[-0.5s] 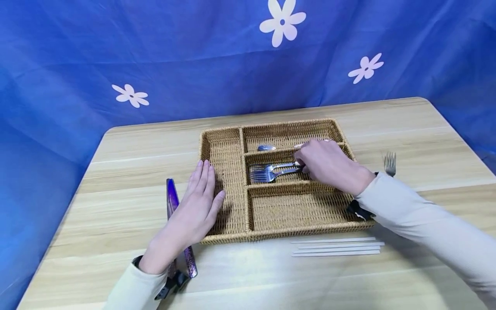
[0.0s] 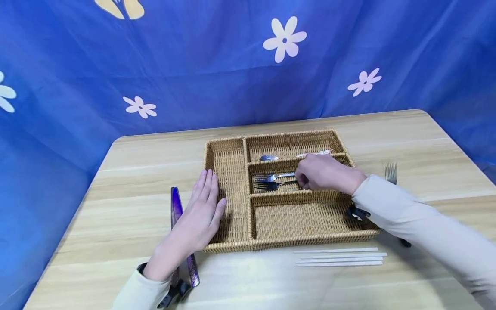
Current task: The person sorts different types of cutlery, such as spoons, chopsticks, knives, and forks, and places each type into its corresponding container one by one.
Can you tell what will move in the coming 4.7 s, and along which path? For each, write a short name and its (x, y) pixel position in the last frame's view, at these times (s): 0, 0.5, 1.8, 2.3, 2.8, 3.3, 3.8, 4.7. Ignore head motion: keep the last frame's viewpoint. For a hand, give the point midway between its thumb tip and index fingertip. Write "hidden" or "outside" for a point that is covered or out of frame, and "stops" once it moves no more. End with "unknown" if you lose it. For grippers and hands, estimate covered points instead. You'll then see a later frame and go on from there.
fork with green handle: (392, 179) (392, 179) (392, 179) (397, 205) (396, 206) (394, 206) (396, 206) (397, 200)
right hand: (297, 187) (298, 186) (373, 181) (394, 217) (396, 220) (395, 222) (399, 225) (402, 220)

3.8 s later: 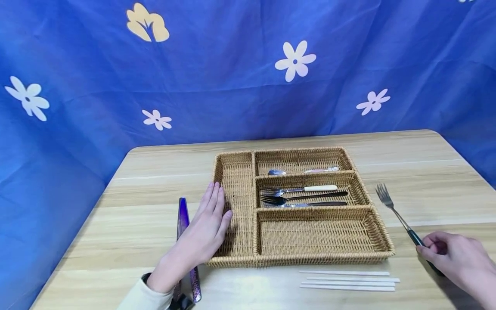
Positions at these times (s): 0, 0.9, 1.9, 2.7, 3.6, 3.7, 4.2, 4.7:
fork with green handle: (408, 227) (409, 221) (405, 223) (409, 219) (409, 217) (410, 217) (410, 215) (408, 211)
right hand: (413, 248) (415, 243) (409, 245) (413, 242) (414, 240) (413, 240) (416, 241) (413, 235)

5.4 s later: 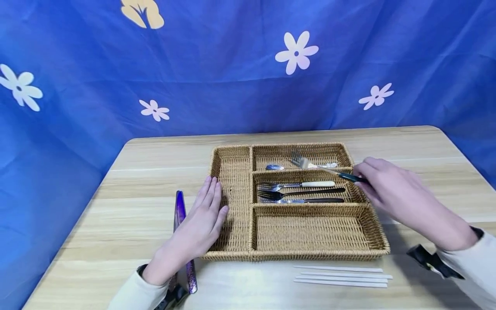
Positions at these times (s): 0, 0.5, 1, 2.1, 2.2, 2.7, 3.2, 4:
fork with green handle: (335, 173) (313, 184) (303, 185) (299, 189) stops
right hand: (343, 182) (325, 188) (316, 184) (311, 187) (311, 187) (310, 189) (310, 180) (353, 295)

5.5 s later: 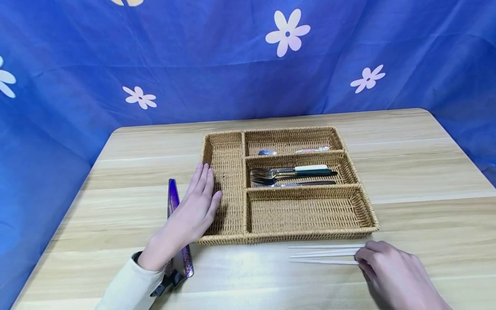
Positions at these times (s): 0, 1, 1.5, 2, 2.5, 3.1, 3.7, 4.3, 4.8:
white chopstick: (333, 262) (322, 211) (311, 206) (301, 207) (300, 204) stops
right hand: (347, 268) (342, 214) (337, 211) (323, 208) (319, 205) (331, 205) (363, 261) (356, 259) (356, 262)

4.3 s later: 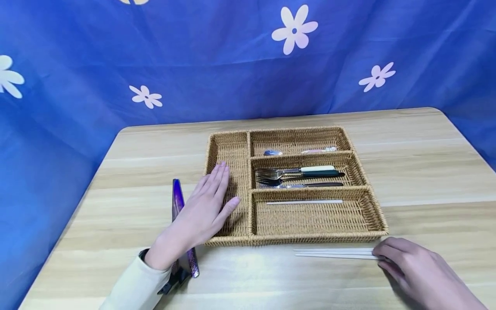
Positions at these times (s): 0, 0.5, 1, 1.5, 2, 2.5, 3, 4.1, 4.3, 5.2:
white chopstick: (341, 256) (341, 259) (340, 259) (334, 260) (326, 237) (315, 221) (311, 208) (307, 207) stops
right hand: (364, 263) (364, 267) (362, 265) (367, 259) (367, 241) (351, 223) (344, 212) (342, 219) (350, 231) (356, 261)

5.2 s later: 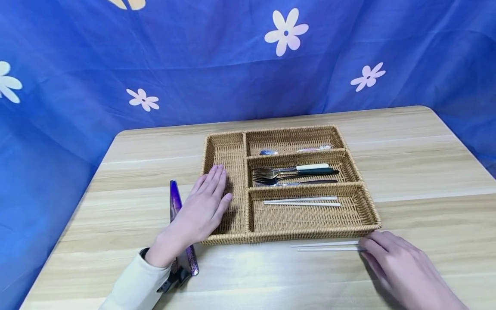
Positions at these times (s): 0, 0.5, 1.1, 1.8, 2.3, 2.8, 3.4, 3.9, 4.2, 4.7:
white chopstick: (341, 249) (342, 249) (343, 251) (323, 264) (323, 245) (319, 215) (310, 208) (306, 209) (304, 206) (302, 207)
right hand: (350, 254) (355, 246) (355, 252) (352, 262) (354, 247) (354, 219) (338, 212) (333, 211) (328, 212) (321, 208)

